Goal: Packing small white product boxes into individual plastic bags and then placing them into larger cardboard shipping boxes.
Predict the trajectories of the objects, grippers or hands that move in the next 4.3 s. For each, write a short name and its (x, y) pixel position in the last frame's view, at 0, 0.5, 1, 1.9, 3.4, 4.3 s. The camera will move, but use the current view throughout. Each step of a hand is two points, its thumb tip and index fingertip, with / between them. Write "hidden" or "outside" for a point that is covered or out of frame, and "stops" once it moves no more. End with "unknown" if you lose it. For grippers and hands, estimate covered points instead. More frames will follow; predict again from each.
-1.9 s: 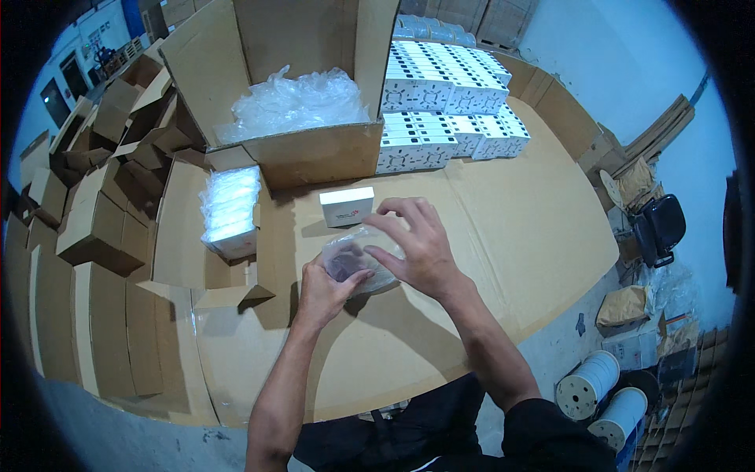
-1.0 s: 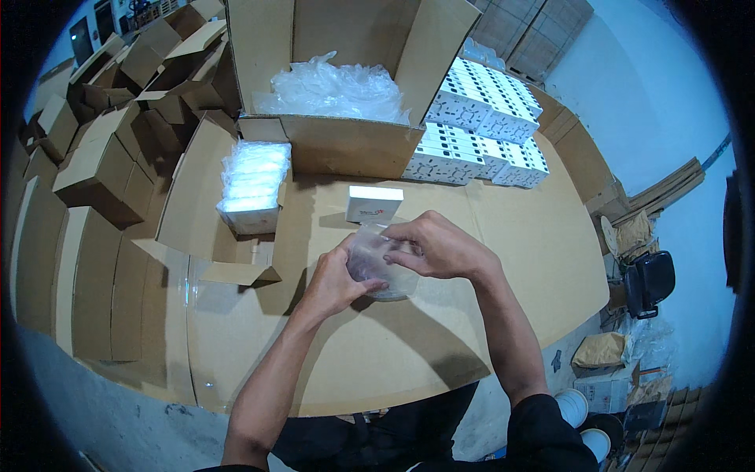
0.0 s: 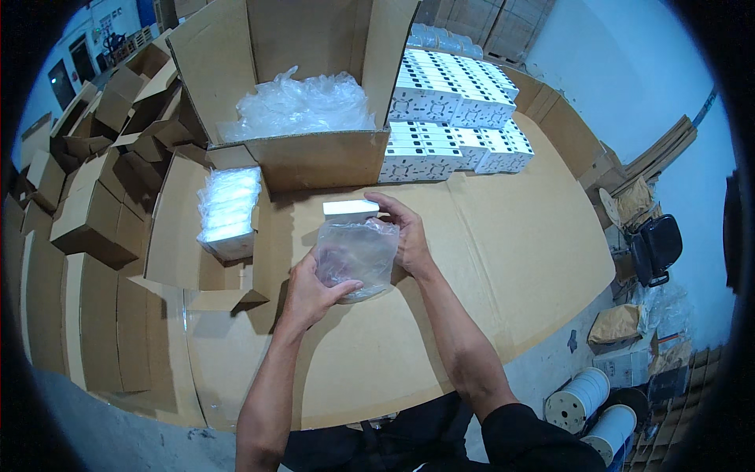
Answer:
small white product box: (352, 214) (403, 182) (389, 185) (369, 226) (345, 251) (346, 254)
clear plastic bag: (357, 257) (357, 260) (354, 262) (355, 263) (339, 247) (343, 251)
left hand: (361, 285)/(342, 251) (357, 286)/(340, 251) (356, 287)/(340, 253) (358, 286)/(342, 252) (308, 241)/(314, 238) (330, 247)/(329, 252)
right hand: (367, 224)/(366, 195) (419, 200)/(428, 188) (413, 204)/(422, 201) (397, 221)/(409, 215) (366, 226)/(353, 214) (359, 243)/(363, 241)

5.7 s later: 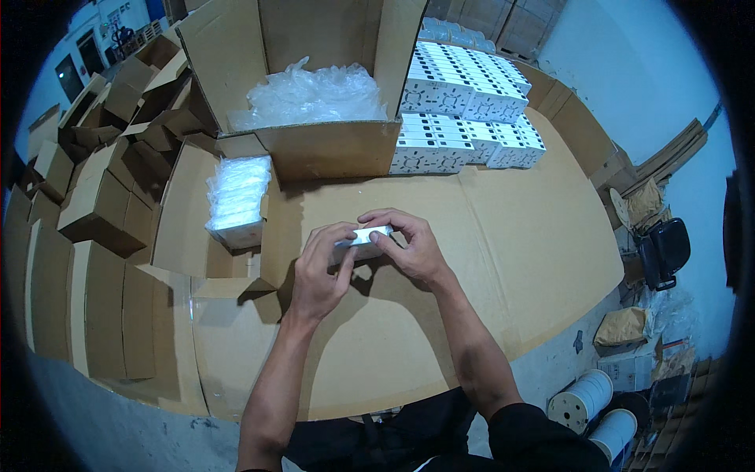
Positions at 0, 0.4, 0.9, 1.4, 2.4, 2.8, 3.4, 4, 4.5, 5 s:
small white product box: (365, 242) (353, 243) (366, 201) (241, 223) (241, 245) stops
clear plastic bag: (361, 242) (350, 244) (358, 200) (232, 223) (237, 242) stops
small white product box: (446, 160) (446, 160) (446, 160) (446, 160) (446, 160) (446, 160) (446, 160) (449, 174) (424, 206) (345, 207)
left hand: (354, 252)/(351, 233) (351, 247)/(344, 223) (361, 306)/(334, 266) (359, 365)/(329, 327) (359, 366)/(329, 325) (354, 359)/(326, 317) (361, 254)/(340, 216) (364, 242)/(343, 206) (351, 225)/(346, 211) (325, 215)/(324, 198)
right hand: (373, 234)/(365, 227) (377, 244)/(368, 225) (391, 208)/(390, 194) (280, 216)/(278, 195) (260, 232)/(261, 221) (304, 256)/(301, 202) (453, 195)/(460, 164) (465, 185)/(464, 167) (434, 213)/(435, 195) (368, 224)/(365, 216)

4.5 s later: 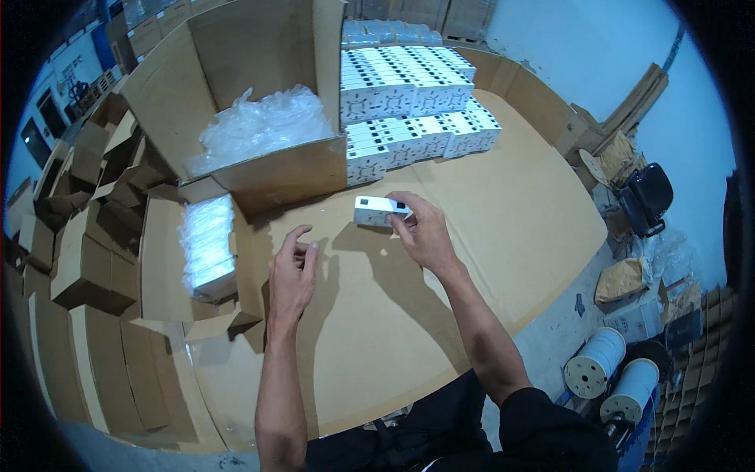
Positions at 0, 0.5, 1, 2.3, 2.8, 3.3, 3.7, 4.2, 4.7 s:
small white product box: (381, 212) (306, 230) stops
clear plastic bag: hidden hidden hidden (245, 102) (243, 104) (229, 60) (325, 245) (338, 279) (331, 279)
left hand: (317, 245)/(310, 232) (290, 241)/(287, 224) (296, 245)/(288, 226) (242, 95)/(238, 94) (245, 96)/(235, 98) (219, 49)/(210, 52) (316, 234)/(304, 232) (310, 268)/(305, 260) (318, 273)/(317, 267)
right hand: (394, 217)/(392, 199) (332, 241)/(328, 234) (339, 237)/(343, 218) (354, 255)/(351, 227) (355, 262)/(351, 232) (351, 258)/(348, 232) (358, 248)/(353, 241) (347, 259)/(346, 254) (354, 255)/(357, 250)

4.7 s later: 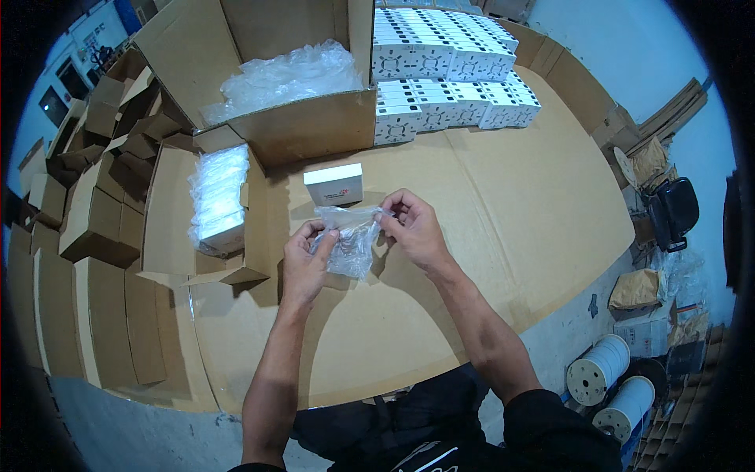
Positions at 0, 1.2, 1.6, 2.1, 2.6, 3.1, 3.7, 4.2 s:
left hand: (336, 232)/(336, 226) (312, 217)/(319, 227) (307, 218)/(318, 225) (299, 217)/(308, 228) (285, 215)/(294, 219) (288, 220)/(294, 222) (330, 231)/(333, 233) (310, 220)/(323, 226)
right hand: (377, 217)/(380, 212) (362, 226)/(364, 219) (373, 218)/(370, 218) (364, 222)/(363, 222) (367, 235)/(370, 239) (370, 235)/(367, 230) (408, 195)/(402, 180) (380, 210)/(375, 223)

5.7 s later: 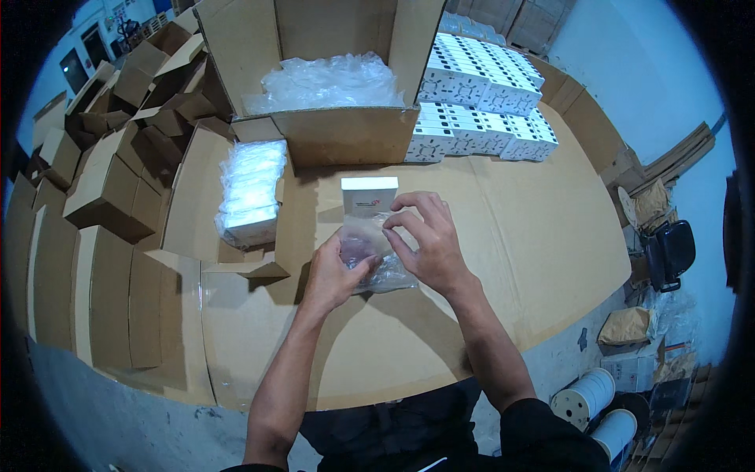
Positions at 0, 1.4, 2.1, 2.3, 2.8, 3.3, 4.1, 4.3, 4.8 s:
small white product box: (369, 196) (369, 196) (410, 195) (432, 176) (388, 171) (393, 197) (357, 209) (363, 214) (364, 236)
clear plastic bag: (376, 253) (376, 241) (371, 240) (373, 240) (370, 242) (368, 244) (354, 235) stops
left hand: (378, 260)/(366, 239) (376, 271)/(362, 235) (369, 260)/(358, 235) (370, 262)/(360, 236) (368, 260)/(357, 233) (363, 254)/(353, 233) (341, 221)/(342, 216) (348, 222)/(345, 215) (324, 213)/(334, 204)
right hand: (392, 235)/(394, 227) (417, 187)/(416, 157) (425, 202)/(419, 180) (447, 185)/(450, 165) (411, 187)/(420, 179) (417, 194)/(424, 183) (381, 210)/(373, 208) (381, 196)/(369, 196) (394, 192)/(373, 186)

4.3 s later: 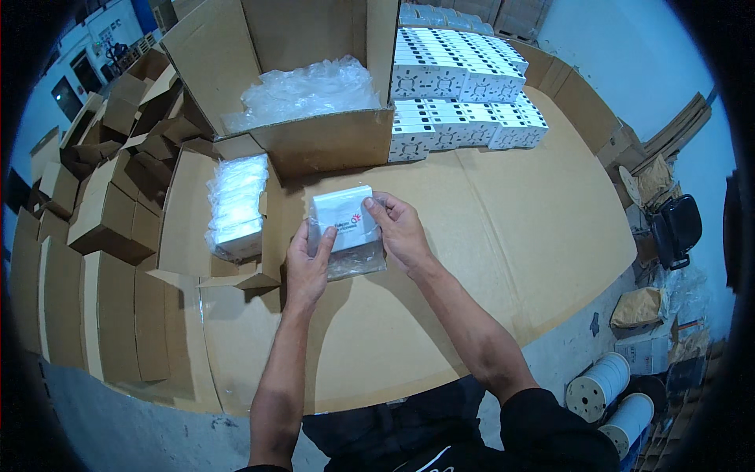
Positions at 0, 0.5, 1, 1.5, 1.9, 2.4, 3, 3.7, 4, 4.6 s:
small white product box: (346, 219) (347, 241) (350, 235) (355, 229) (356, 235) (352, 237) (352, 238) (361, 232) (356, 233) (366, 224)
clear plastic bag: (347, 237) (343, 236) (345, 228) (348, 223) (350, 231) (347, 232) (347, 233) (354, 231) (353, 234) (357, 226)
left hand: (334, 228)/(332, 221) (308, 221)/(320, 211) (304, 223)/(315, 231) (330, 223)/(326, 209) (341, 232)/(340, 222) (322, 223)/(318, 226) (321, 224)/(314, 233) (352, 248)/(349, 233) (346, 238)/(338, 219) (347, 265)/(320, 231)
right hand: (364, 200)/(354, 200) (374, 195)/(356, 191) (362, 211)/(360, 180) (364, 227)/(359, 199) (367, 222)/(365, 223) (370, 216)/(390, 219) (374, 247)/(359, 222) (368, 237)/(359, 218) (372, 227)/(362, 204) (388, 220)/(385, 210)

